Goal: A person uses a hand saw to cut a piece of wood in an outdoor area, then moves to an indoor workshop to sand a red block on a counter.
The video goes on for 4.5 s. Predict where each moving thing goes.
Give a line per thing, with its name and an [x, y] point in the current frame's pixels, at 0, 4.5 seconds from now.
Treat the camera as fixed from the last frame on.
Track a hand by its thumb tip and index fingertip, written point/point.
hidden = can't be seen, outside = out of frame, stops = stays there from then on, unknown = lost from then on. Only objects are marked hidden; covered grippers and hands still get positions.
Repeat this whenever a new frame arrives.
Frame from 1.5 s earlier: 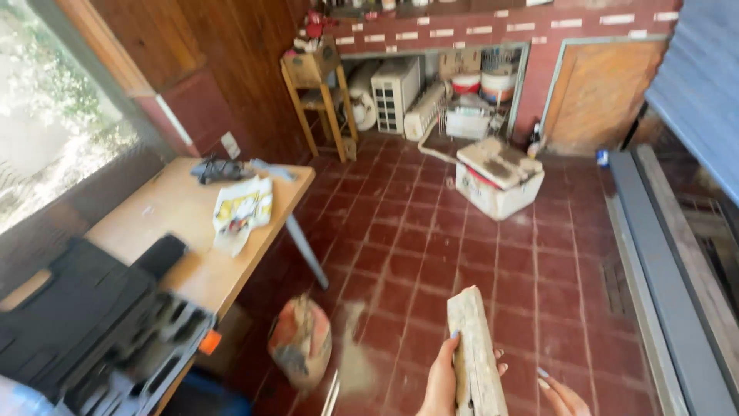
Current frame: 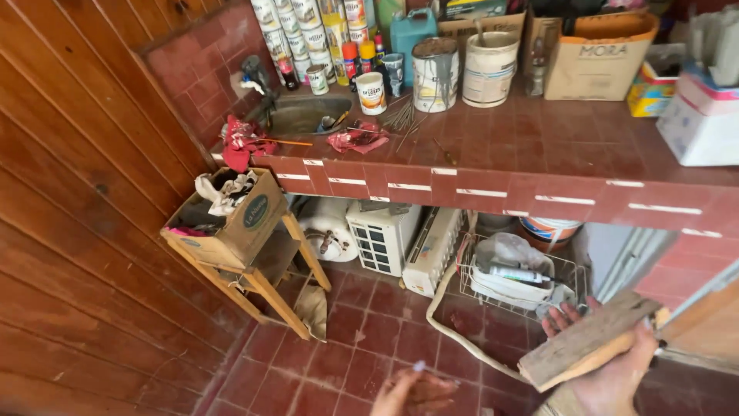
left hand: [422, 367]/[439, 385] [504, 74]/[502, 76]

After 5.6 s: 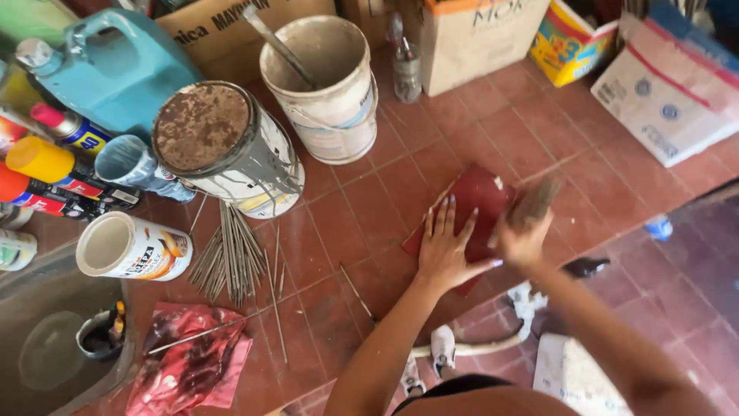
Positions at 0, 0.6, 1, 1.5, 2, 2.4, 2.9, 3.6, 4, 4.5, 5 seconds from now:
piece of wood: [528, 208] [535, 192] [561, 161] [601, 160] [603, 182] [522, 199] [535, 186] [551, 220] [547, 184] [550, 211] [517, 131]
left hand: [494, 269]/[477, 213] [500, 262]/[477, 206] [503, 267]/[478, 211] [506, 250]/[482, 192] [475, 226]/[472, 198] [474, 217]/[473, 192] [482, 215]/[479, 190] [486, 211]/[483, 187] [485, 209]/[483, 186] [492, 208]/[491, 185] [486, 214]/[486, 187]
right hand: [507, 217]/[516, 214] [511, 192]/[524, 187] [541, 169]/[559, 164] [676, 126]/[610, 115] [599, 158]/[623, 156] [493, 200]/[507, 182] [502, 187]/[517, 188] [519, 204]/[538, 207] [515, 188]/[519, 184] [513, 214]/[524, 195] [507, 141]/[525, 126]

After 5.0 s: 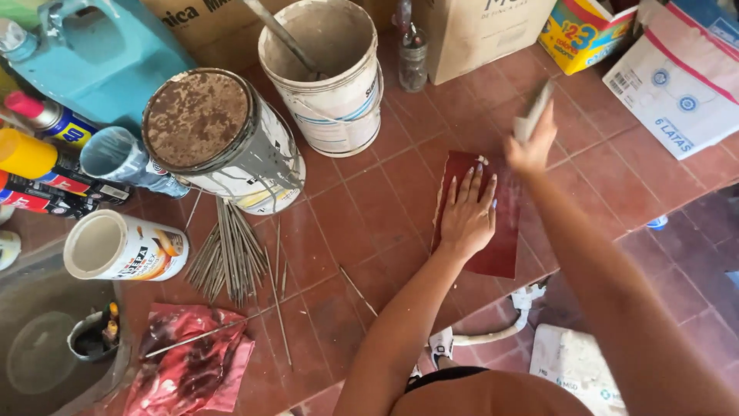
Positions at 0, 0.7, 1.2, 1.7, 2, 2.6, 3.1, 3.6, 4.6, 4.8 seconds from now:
piece of wood: [531, 116] [718, 117] [566, 169] [521, 156] [527, 150] [524, 165] [535, 217] [546, 181] [541, 224] [542, 180]
right hand: [520, 126]/[540, 110] outside/[707, 89] [537, 167]/[561, 171] [503, 163]/[509, 166] [504, 161]/[511, 167] [514, 187]/[517, 190] [508, 234]/[527, 219] [525, 175]/[567, 173] [522, 209]/[530, 217] [519, 199]/[546, 202]

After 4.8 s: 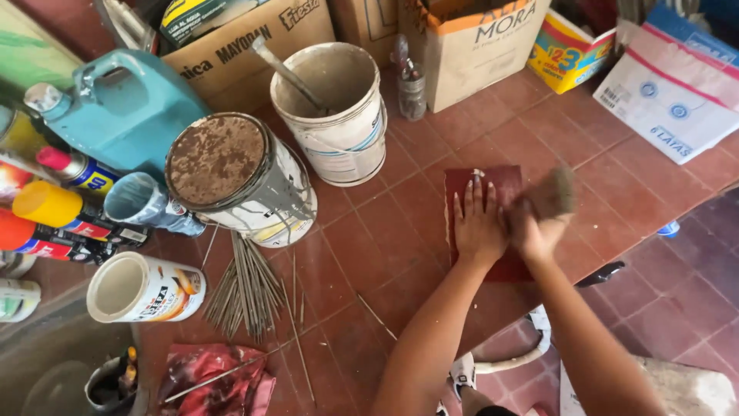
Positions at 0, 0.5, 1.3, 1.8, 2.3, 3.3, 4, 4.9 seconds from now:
piece of wood: [543, 199] [529, 174] [559, 230] [538, 180] [539, 159] [532, 154] [668, 200] [729, 222]
left hand: [499, 213]/[488, 189] [503, 214]/[491, 190] [503, 209]/[492, 185] [508, 206]/[494, 181] [510, 211]/[494, 185] [515, 206]/[497, 183] [499, 204]/[484, 182] [488, 204]/[469, 180]
right hand: [522, 219]/[549, 220] [516, 180]/[542, 179] [536, 209]/[565, 207] [519, 187]/[532, 184] [531, 189]/[546, 185] [525, 175]/[549, 172] [659, 201]/[629, 190] [698, 227]/[683, 193]

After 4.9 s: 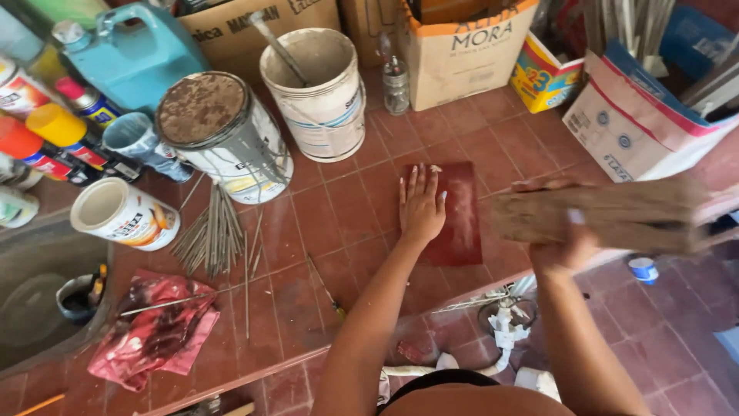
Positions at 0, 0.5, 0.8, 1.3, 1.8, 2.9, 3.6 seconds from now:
piece of wood: [598, 216] [462, 142] [457, 140] [483, 173] [448, 125] [527, 94] [548, 188]
left hand: [446, 195]/[435, 171] [442, 199]/[429, 177] [440, 197]/[427, 176] [440, 197]/[429, 176] [440, 196]/[427, 175] [446, 200]/[435, 177] [434, 201]/[462, 195]
right hand: [572, 217]/[571, 189] [451, 158]/[457, 175] [450, 164]/[459, 181] [456, 170]/[464, 186] [441, 148]/[451, 167] [520, 101]/[546, 91] [519, 204]/[507, 164]

